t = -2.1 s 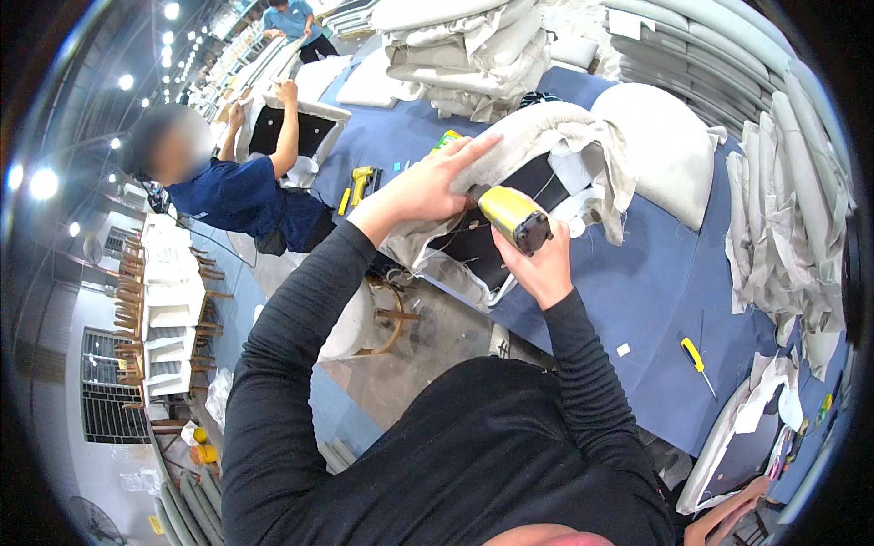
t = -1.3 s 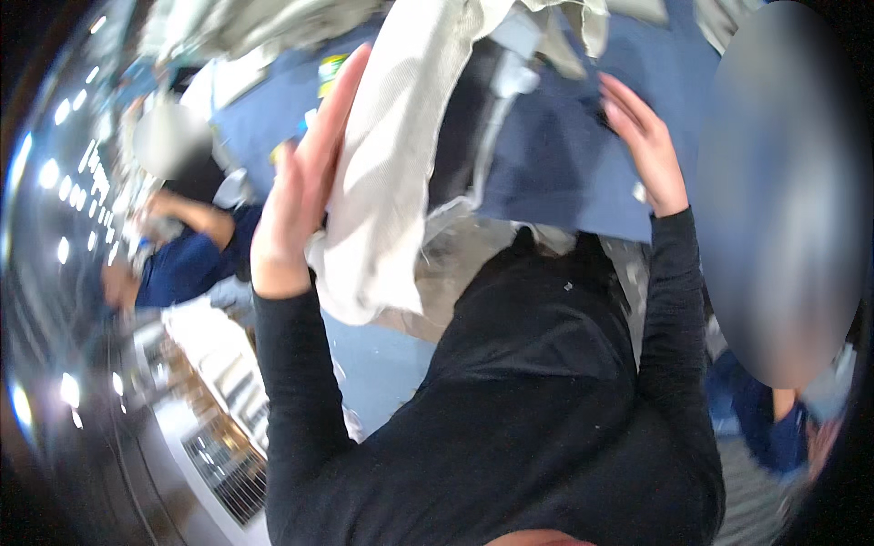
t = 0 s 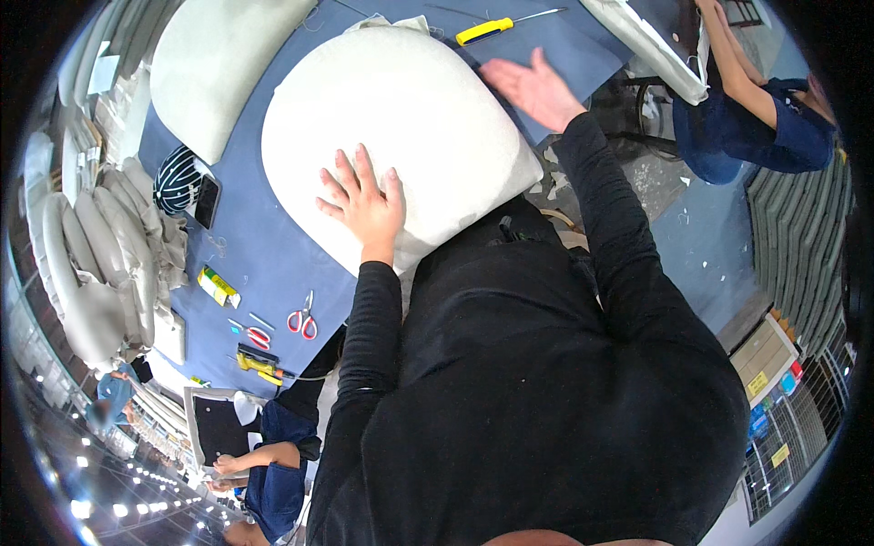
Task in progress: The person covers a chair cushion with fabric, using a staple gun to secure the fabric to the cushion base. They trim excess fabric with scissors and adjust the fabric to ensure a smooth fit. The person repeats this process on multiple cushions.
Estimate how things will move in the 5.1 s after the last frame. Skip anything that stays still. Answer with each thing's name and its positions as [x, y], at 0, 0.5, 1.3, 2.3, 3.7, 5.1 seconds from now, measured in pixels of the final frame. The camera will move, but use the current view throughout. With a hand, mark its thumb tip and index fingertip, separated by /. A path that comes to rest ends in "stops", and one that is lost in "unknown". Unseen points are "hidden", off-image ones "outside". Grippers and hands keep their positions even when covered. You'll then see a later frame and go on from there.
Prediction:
cream fabric-covered chair cushion with black base: [393, 146] [392, 155] [389, 171] [229, 286] [237, 281] [378, 140]
left hand: [393, 173]/[361, 149] [333, 235]/[320, 224] [304, 262]/[305, 232] [242, 339]/[160, 327] [237, 368]/[179, 357] [349, 151]/[316, 128]
right hand: [531, 50]/[487, 60] [526, 122]/[524, 114] [556, 161]/[539, 153] [326, 141]/[311, 31] [249, 140]/[243, 90] [550, 83]/[530, 78]

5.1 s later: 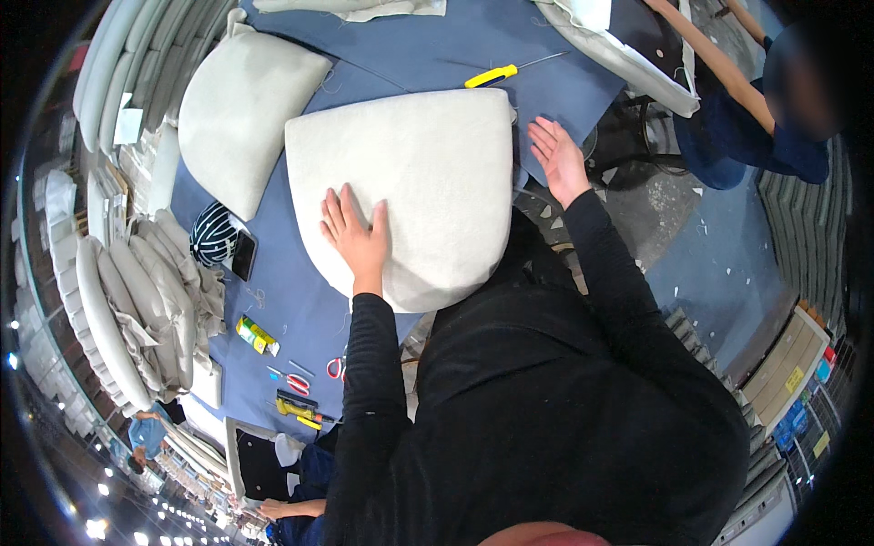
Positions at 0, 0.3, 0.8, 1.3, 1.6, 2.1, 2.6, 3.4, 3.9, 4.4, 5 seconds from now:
cream fabric-covered chair cushion with black base: [406, 194] [402, 183] [395, 177] [397, 187] [362, 204] [246, 391] [301, 347] [301, 308] [295, 305] stops
yellow pneumatic staple gun: hidden hidden hidden hidden hidden [412, 149] [386, 207] [308, 250] [278, 241] [260, 222] [249, 214]
left hand: [380, 206]/[348, 185] [370, 211]/[342, 191] [368, 215]/[340, 195] [367, 210]/[340, 191] [393, 240]/[344, 196] [258, 425]/[175, 404] [240, 345]/[208, 317] [190, 203]/[181, 176] [221, 214]/[181, 165] [230, 223]/[186, 168] [218, 226]/[187, 177]
right hand: [555, 122]/[536, 119] [558, 104]/[517, 110] [519, 96]/[487, 108] [505, 97]/[473, 110] [462, 90]/[413, 118] [444, 174]/[416, 145] [393, 221]/[384, 204] [309, 261]/[282, 226] [287, 254]/[248, 212] [278, 227]/[233, 184] [264, 226]/[236, 192]

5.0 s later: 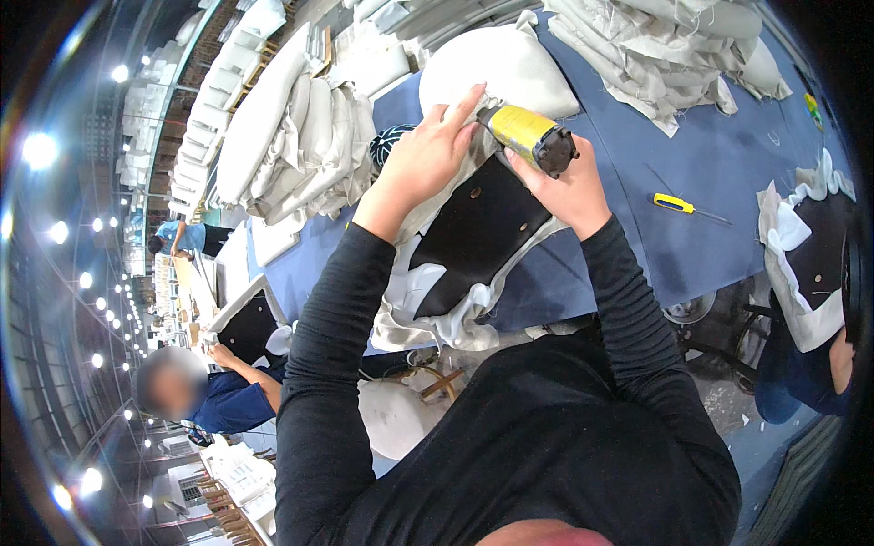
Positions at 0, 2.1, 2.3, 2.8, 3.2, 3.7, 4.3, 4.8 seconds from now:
cream fabric-covered chair cushion with black base: [471, 221] [454, 236] [451, 234] [440, 237] stops
yellow pneumatic staple gun: [530, 139] [495, 184] [488, 191] [493, 182] [479, 206] [458, 214] [458, 227] [439, 236]
left hand: [470, 131]/[476, 86] [441, 172]/[466, 109] [437, 175]/[466, 108] [416, 148]/[422, 128] [431, 178]/[441, 129] [424, 194]/[444, 130] [417, 206]/[419, 148] [407, 219]/[420, 152]
right hand: [513, 157]/[512, 124] [487, 201]/[486, 165] [482, 206]/[479, 169] [483, 191]/[486, 152] [472, 213]/[472, 175] [462, 225]/[458, 189] [454, 233]/[454, 197] [444, 245]/[438, 207]

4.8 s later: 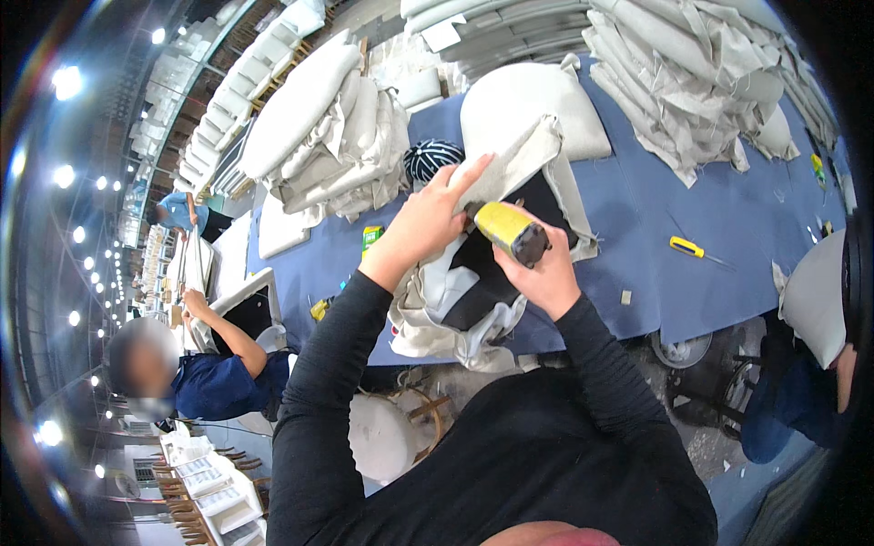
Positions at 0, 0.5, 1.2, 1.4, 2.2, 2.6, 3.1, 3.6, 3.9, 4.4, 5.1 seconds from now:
cream fabric-covered chair cushion with black base: [489, 246] [478, 247] [496, 256] [476, 249] [475, 229] [476, 227] [475, 232] [473, 230] [470, 233] [473, 232] [464, 259]
yellow pneumatic staple gun: [511, 232] [574, 266] [607, 286] stops
left hand: [459, 220]/[488, 156] [411, 173]/[446, 175] [393, 257]/[377, 235] [442, 246]/[436, 234] [461, 189]/[427, 172] [461, 180]/[426, 170] [448, 194]/[424, 169] [458, 194]/[426, 170] [453, 196]/[431, 171] [447, 191]/[433, 169] [431, 332]/[423, 326]
right hand: [499, 249]/[498, 211] [570, 280]/[571, 253] [505, 245]/[487, 192] [497, 235]/[475, 186] [480, 182]/[451, 149] [478, 179]/[449, 148] [476, 180]/[448, 147] [477, 184]/[448, 148] [474, 199]/[441, 155] [468, 182]/[449, 147] [495, 230]/[490, 182]

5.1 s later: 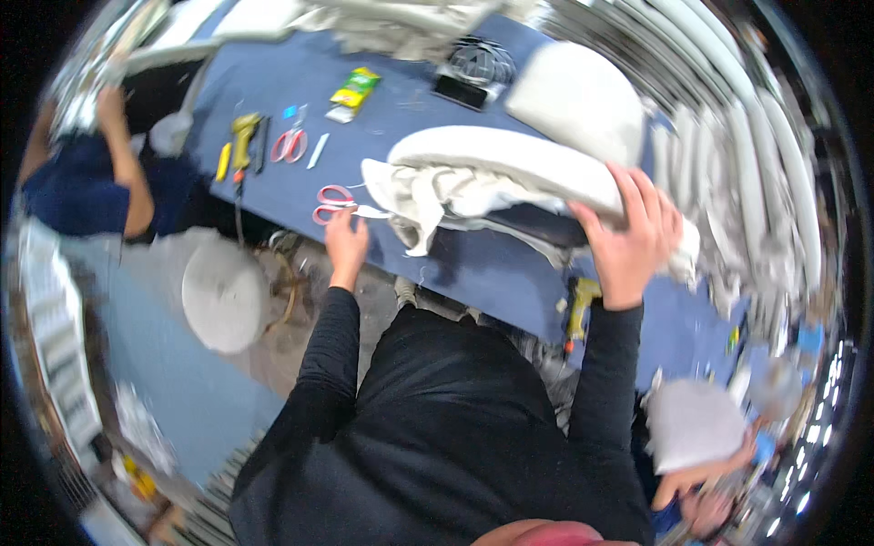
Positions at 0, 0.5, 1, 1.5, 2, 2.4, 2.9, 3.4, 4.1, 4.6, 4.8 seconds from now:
cream fabric-covered chair cushion with black base: [522, 198] [546, 177] [552, 177] [569, 187] [567, 188] [562, 190] [561, 185] [562, 183] [562, 183] [557, 183] [554, 181]
left hand: [362, 219]/[355, 207] [362, 224]/[355, 197] [385, 203]/[384, 195] [566, 154]/[578, 138] [572, 145]/[569, 140] [572, 162]/[581, 149] [573, 150]/[578, 146] [570, 148]/[575, 143] [573, 141]/[590, 109] [576, 136]/[587, 104] [575, 136]/[585, 103]
right hand: [578, 202]/[616, 167] [591, 159]/[631, 134] [597, 156]/[630, 131] [606, 162]/[624, 137] [593, 162]/[603, 156] [597, 171]/[611, 163] [601, 162]/[610, 162] [592, 163]/[600, 159] [589, 156]/[598, 162] [579, 150]/[605, 162] [577, 149]/[604, 160]

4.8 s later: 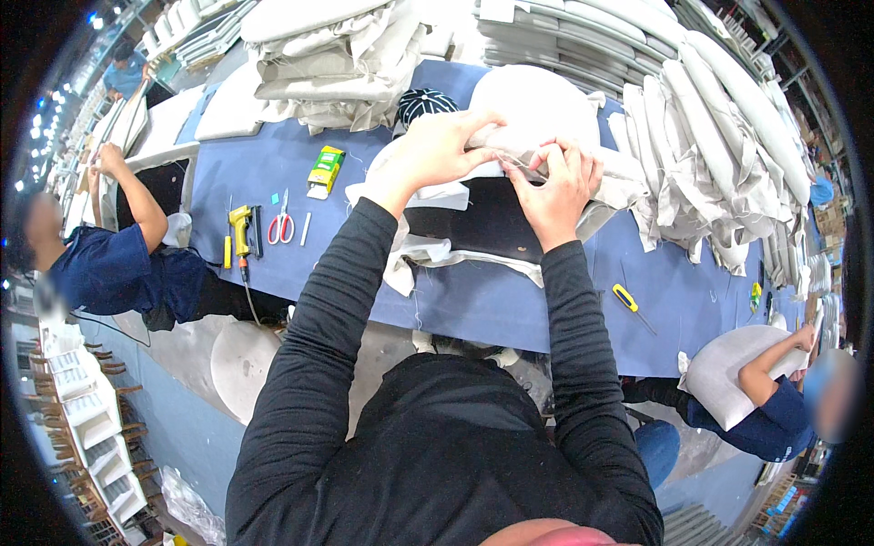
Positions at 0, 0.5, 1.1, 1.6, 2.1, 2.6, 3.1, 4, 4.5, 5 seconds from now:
cream fabric-covered chair cushion with black base: [494, 202] [515, 199] [532, 213] [509, 207] [479, 201] [471, 199] [478, 199] [485, 193] [495, 195] [467, 182]
yellow pneumatic staple gun: [582, 311] [582, 311] [582, 311] [582, 311] [582, 311] [582, 311] [582, 311] [582, 311] [584, 300] [506, 196]
yellow-handled screwdriver: [630, 303] [630, 303] [623, 304] [595, 304] [505, 255] [485, 227] [506, 246] [622, 259] stops
left hand: [499, 155]/[500, 123] [490, 153]/[492, 120] [469, 190]/[471, 149] [491, 155]/[497, 128] [497, 161]/[509, 125] [494, 161]/[514, 132] [486, 158]/[507, 127] [456, 178]/[453, 125] [469, 176]/[475, 120] [475, 103]/[466, 114]
right hand: [507, 166]/[534, 167] [500, 173]/[522, 163] [611, 289]/[611, 292] [591, 303]/[596, 297] [513, 241]/[523, 226] [494, 212]/[511, 198] [507, 221]/[520, 212] [604, 280]/[622, 278] [568, 313]/[588, 288] [474, 216]/[492, 179]

